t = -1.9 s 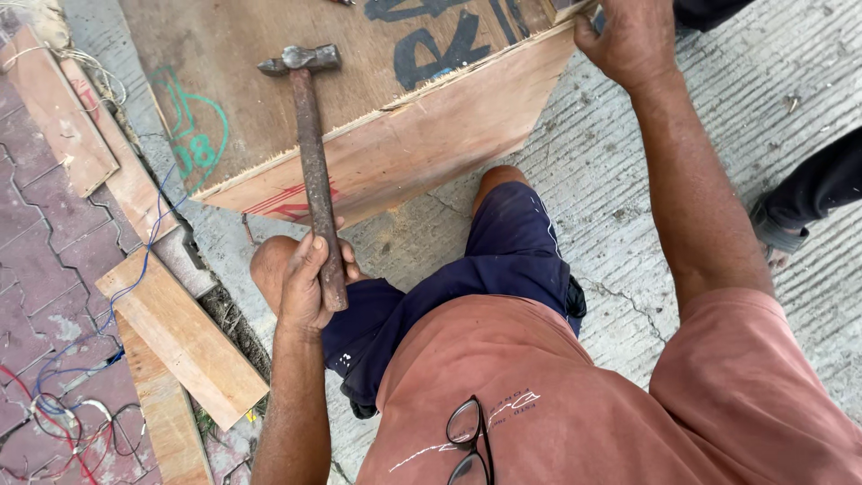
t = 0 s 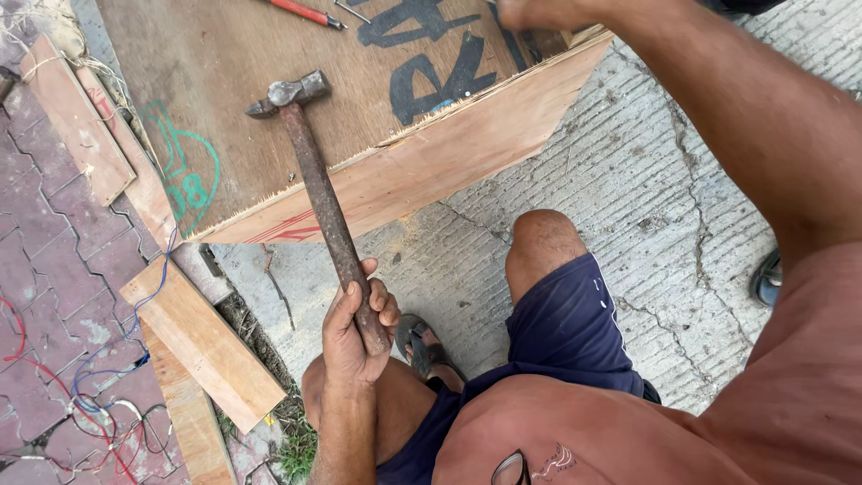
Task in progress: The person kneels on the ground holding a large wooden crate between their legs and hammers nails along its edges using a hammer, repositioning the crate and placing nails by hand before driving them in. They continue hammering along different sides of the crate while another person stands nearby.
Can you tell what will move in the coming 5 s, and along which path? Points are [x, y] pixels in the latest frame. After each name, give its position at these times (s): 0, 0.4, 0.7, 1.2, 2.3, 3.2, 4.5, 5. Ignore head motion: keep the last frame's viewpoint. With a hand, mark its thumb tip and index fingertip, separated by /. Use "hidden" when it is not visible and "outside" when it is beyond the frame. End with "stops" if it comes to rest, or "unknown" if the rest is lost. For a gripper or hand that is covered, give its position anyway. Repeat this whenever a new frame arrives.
hammer with long wooden handle: [326, 205] [322, 202] [323, 201] [337, 178] [413, 126] [421, 171] stops
small steel nail: hidden [538, 26] [533, 39] [521, 48] [521, 51] [538, 29] stops
left hand: [350, 285]/[372, 266] [352, 286]/[371, 266] [356, 285]/[374, 265] [357, 225]/[375, 208] [446, 224]/[437, 178] [426, 227]/[425, 215] [423, 231]/[427, 216] [422, 221]/[426, 212]
right hand: [521, 20]/[524, 16] [532, 46]/[534, 32] [531, 43]/[532, 33] [520, 52]/[522, 43] [520, 62]/[521, 44] outside [608, 263]/[599, 266] [618, 49]/[650, 13]

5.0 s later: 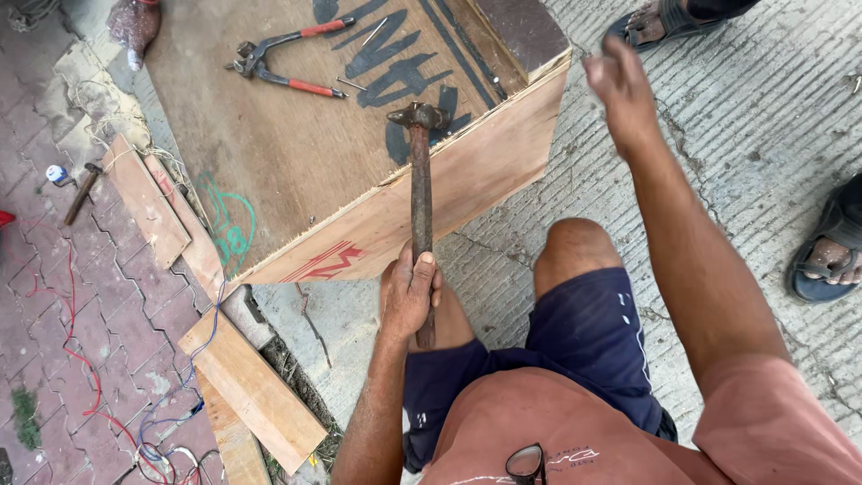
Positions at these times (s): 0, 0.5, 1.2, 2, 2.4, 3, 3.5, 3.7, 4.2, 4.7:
hammer with long wooden handle: [422, 209] [427, 205] [441, 195] [432, 222] [425, 221] [503, 234] [501, 226] [498, 227] stops
left hand: [428, 252]/[433, 244] [430, 253]/[433, 238] [446, 237]/[435, 213] [420, 260]/[400, 238] [422, 260]/[410, 242] [476, 252]/[466, 238] [478, 256]/[469, 241] stops
right hand: [583, 83]/[610, 48] [535, 28]/[558, 2] [527, 5]/outside [520, 17]/[546, 8] outside outside outside outside outside outside

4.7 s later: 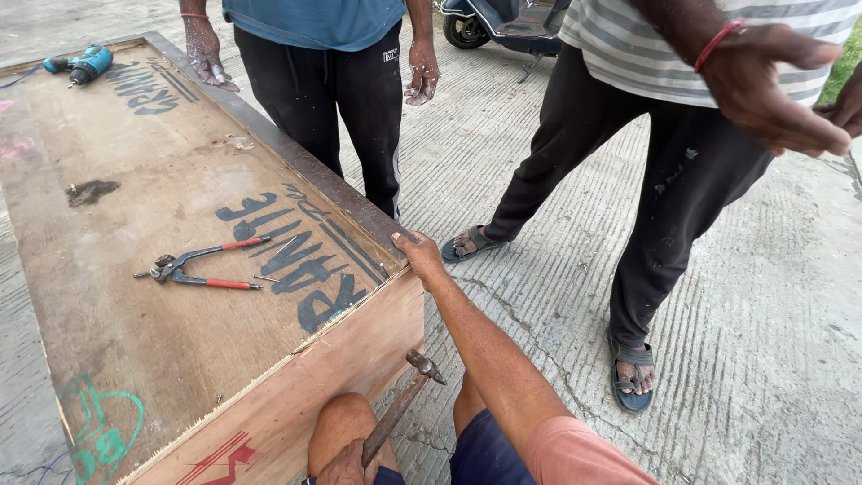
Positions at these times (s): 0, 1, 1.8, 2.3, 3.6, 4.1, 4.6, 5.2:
hammer with long wooden handle: [391, 416] [390, 414] [389, 413] [388, 414] [387, 412] [382, 418] [379, 424] [342, 338]
left hand: [383, 454]/[371, 432] [383, 450]/[371, 429] [381, 453]/[366, 437] [379, 455]/[362, 439] [381, 451]/[363, 430] [375, 452]/[359, 444] [376, 462]/[361, 449] [341, 391]/[351, 395]

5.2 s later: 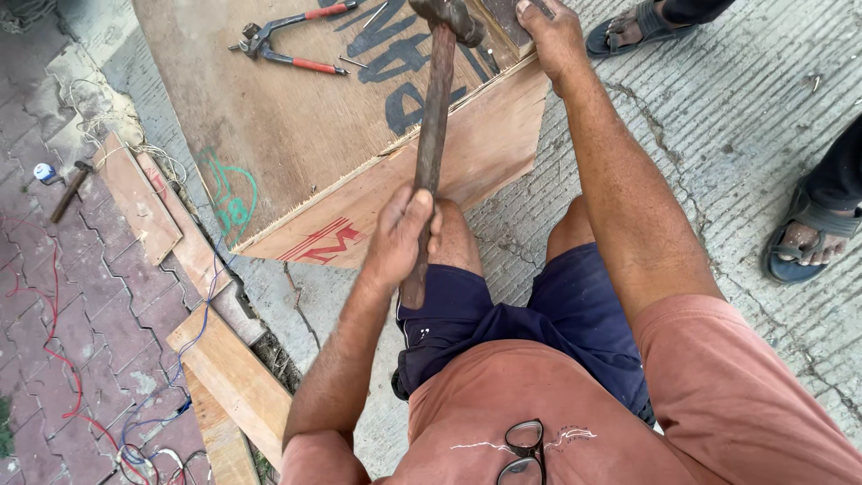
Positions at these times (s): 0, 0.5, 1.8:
hammer with long wooden handle: [432, 135] [433, 134] [186, 112]
left hand: [426, 194]/[439, 199] [428, 175]/[441, 181] [311, 204]/[335, 164]

